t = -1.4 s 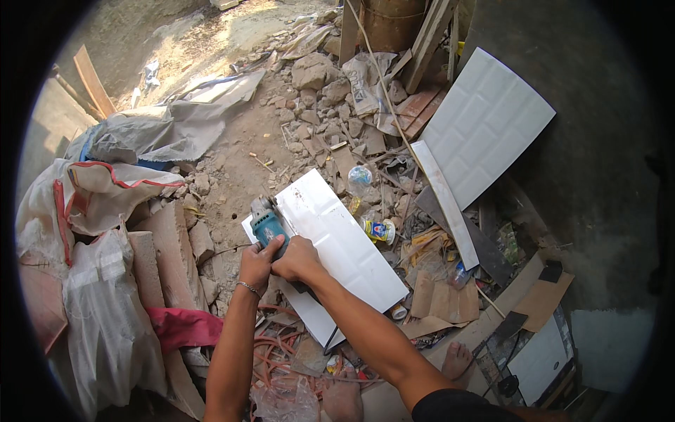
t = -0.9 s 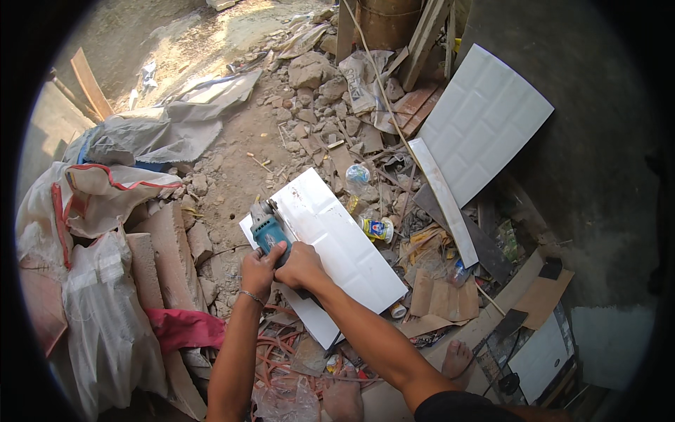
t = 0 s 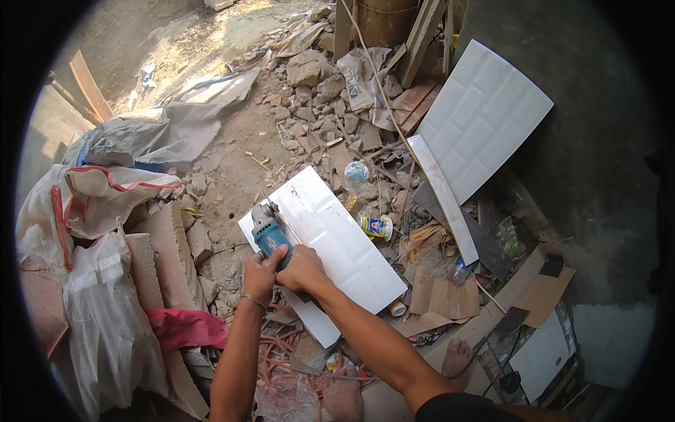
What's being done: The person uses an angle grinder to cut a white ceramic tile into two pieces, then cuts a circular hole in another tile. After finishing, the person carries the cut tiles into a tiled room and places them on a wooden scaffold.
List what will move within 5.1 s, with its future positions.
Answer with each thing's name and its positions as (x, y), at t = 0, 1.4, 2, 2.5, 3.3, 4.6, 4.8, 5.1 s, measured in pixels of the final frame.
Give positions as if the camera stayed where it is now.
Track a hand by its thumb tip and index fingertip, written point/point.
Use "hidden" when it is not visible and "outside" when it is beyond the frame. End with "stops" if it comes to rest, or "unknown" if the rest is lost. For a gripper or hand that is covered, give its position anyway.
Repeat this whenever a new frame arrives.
teal angle grinder: (270, 237) (278, 251) (282, 254) (284, 261) (288, 266) (297, 279) stops
left hand: (283, 247)/(284, 251) (289, 260)/(290, 264) (295, 264)/(295, 267) (299, 270)/(299, 274) (304, 276)/(302, 278) (314, 290)/(310, 289) stops
right hand: (279, 274)/(296, 266) (287, 287)/(301, 280) (292, 290)/(306, 282) (294, 300)/(310, 284) (298, 304)/(314, 289) (309, 317)/(323, 299) stops

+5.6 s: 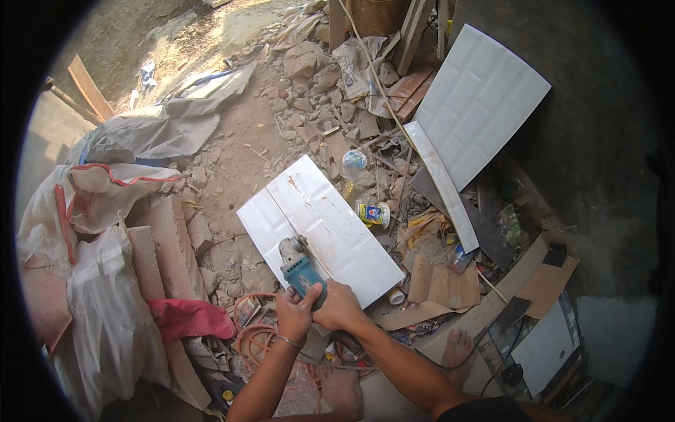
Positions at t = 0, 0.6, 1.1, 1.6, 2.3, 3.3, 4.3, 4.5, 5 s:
teal angle grinder: (301, 275) (307, 282) (310, 288) (312, 289) (314, 293) (321, 301) (324, 306) (326, 309) (328, 311)
narrow white ceramic tile piece: (270, 245) (270, 245) (270, 245) (281, 250) (282, 254) (284, 255) stops
left hand: (318, 286)/(312, 285) (319, 294)/(315, 292) (258, 252)/(263, 255) (259, 243)/(264, 248) (260, 242)/(265, 247) (260, 241)/(266, 248) (259, 240)/(267, 248) (259, 241)/(267, 248) (275, 295)/(275, 295)
right hand: (312, 311)/(327, 294) (318, 321)/(332, 301) (322, 325)/(337, 304) (323, 327)/(338, 305) (326, 330)/(341, 310) (331, 337)/(346, 317) (337, 343)/(350, 323) (336, 345)/(351, 324) (340, 348)/(352, 325)

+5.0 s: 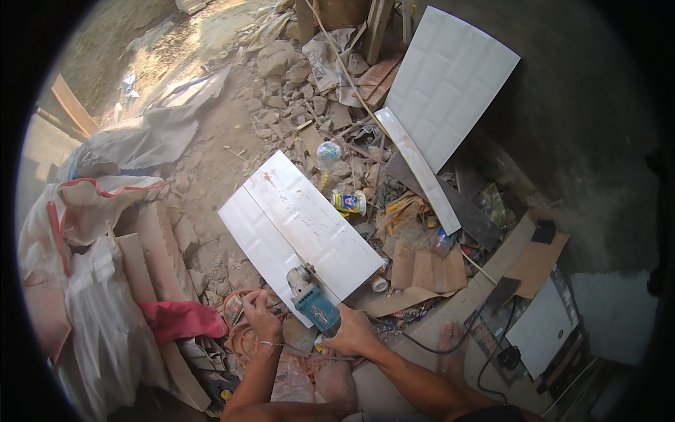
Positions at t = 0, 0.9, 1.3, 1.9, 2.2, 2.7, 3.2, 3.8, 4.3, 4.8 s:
teal angle grinder: (313, 303) (316, 305) (318, 309) (323, 314) (324, 315) (326, 317) (328, 320) (329, 323) (323, 291) (366, 259)
left hand: (261, 290)/(261, 291) (332, 315)/(328, 325) (335, 319)/(332, 325) (337, 326)/(335, 327) (337, 326)/(336, 328) (340, 327)/(338, 331) (342, 330)/(338, 331) (343, 336)/(339, 335) (300, 314)/(297, 314) (271, 314)/(278, 313)
right hand: (328, 340)/(339, 315) (328, 342)/(342, 321) (329, 346)/(345, 323) (335, 349)/(348, 325) (336, 350)/(349, 326) (333, 353)/(350, 324) (336, 357)/(352, 323) (340, 358)/(353, 331) (338, 332)/(350, 305) (364, 302)/(375, 278)

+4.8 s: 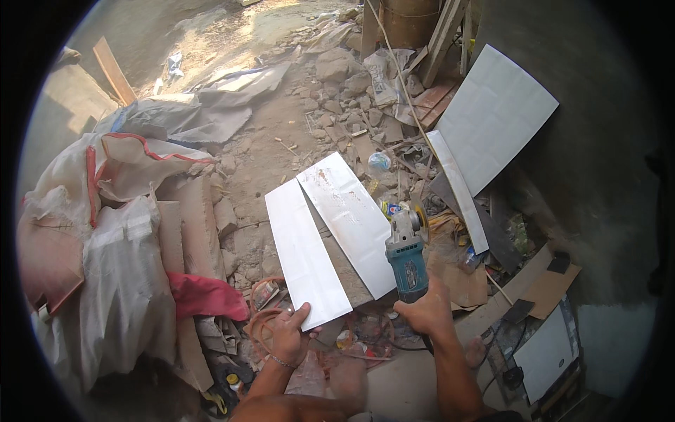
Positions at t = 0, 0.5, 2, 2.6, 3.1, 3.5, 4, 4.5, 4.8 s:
teal angle grinder: (407, 263) (389, 266) (400, 263) (390, 259) (362, 267) (337, 276) (297, 274) (251, 287) (255, 292)
wide white ceramic tile piece: (351, 222) (351, 222) (351, 222) (351, 222) (351, 222) (351, 222) (351, 222) (359, 217) (462, 197)
narrow white ceramic tile piece: (306, 254) (286, 248) (302, 252) stops
left hand: (306, 303)/(312, 304) (262, 289)/(275, 285) (302, 310)/(309, 299) (344, 305)/(327, 286) (374, 300)/(339, 267) (349, 305)/(324, 280) (307, 288)/(327, 276) (260, 299)/(273, 282) (263, 304)/(275, 285)
right hand: (400, 302)/(411, 281) (384, 305)/(400, 283) (391, 304)/(403, 280) (381, 300)/(393, 282) (353, 304)/(367, 287) (336, 308)/(350, 292) (323, 323)/(332, 289) (382, 231)/(401, 234) (499, 184)/(515, 177)

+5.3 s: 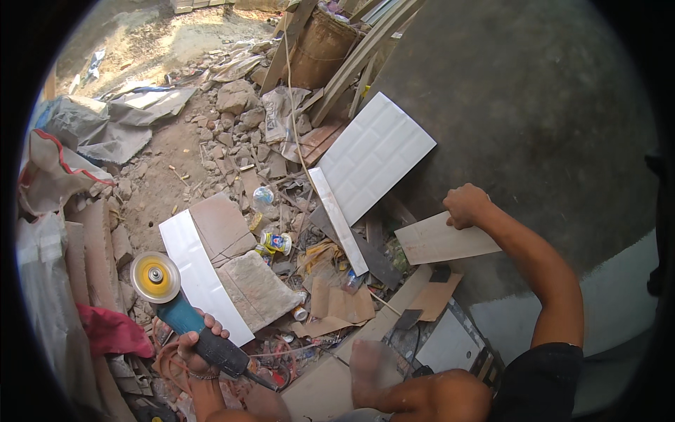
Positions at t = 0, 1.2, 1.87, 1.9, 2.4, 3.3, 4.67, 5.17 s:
teal angle grinder: (181, 315) (170, 338) (146, 337) (146, 334) (164, 270) (144, 272) (153, 281) (179, 297)
narrow white ceramic tile piece: (201, 276) (201, 276) (221, 270) (231, 266) (491, 383) (463, 407) (470, 400) (470, 400)
white tile with circular hole: (451, 343) (451, 343) (451, 343) (451, 343) (451, 343) (451, 343) (449, 350) (490, 355)
left hand: (192, 335)/(199, 311) (183, 356)/(186, 330) (153, 357)/(158, 334) (154, 353)/(159, 331) (323, 374)/(323, 361) (262, 380)/(258, 367) (265, 383)/(260, 372) (183, 318)/(195, 291)
right hand: (455, 224)/(461, 213) (319, 262)/(322, 243) (221, 311)/(246, 267) (237, 310)/(260, 263) (462, 421)/(499, 402) (450, 403)/(455, 420) (446, 374)/(460, 381) (516, 375)/(514, 381)

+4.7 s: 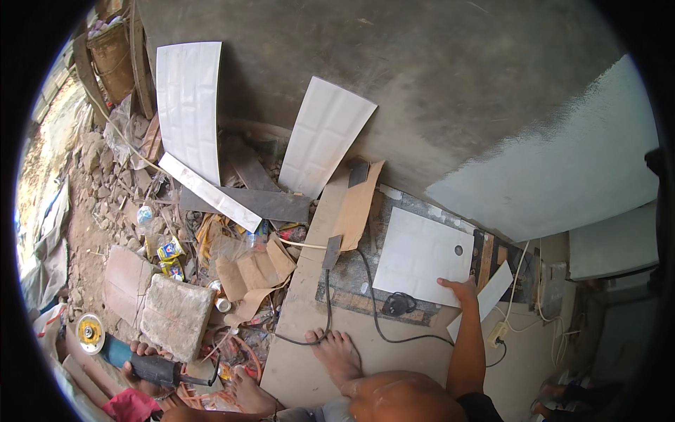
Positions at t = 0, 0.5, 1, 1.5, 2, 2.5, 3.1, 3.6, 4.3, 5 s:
teal angle grinder: (119, 352) (116, 362) (132, 374) (141, 397) (144, 387) (132, 339) (89, 368) (93, 392) (114, 364) (115, 352)
white tile with circular hole: (424, 257) (468, 264) (287, 288) (170, 286) (174, 301) (151, 301) stops
left hand: (250, 377)/(240, 369) (126, 376)/(124, 349) (143, 384)/(138, 361) (153, 406)/(146, 384) (155, 398)/(152, 377) (144, 345)/(148, 325) (157, 399)/(133, 367) (157, 391)/(132, 391) (174, 355)/(150, 352) (171, 347)/(145, 342)
right hand: (443, 279)/(465, 277) (524, 269)/(527, 274) unknown

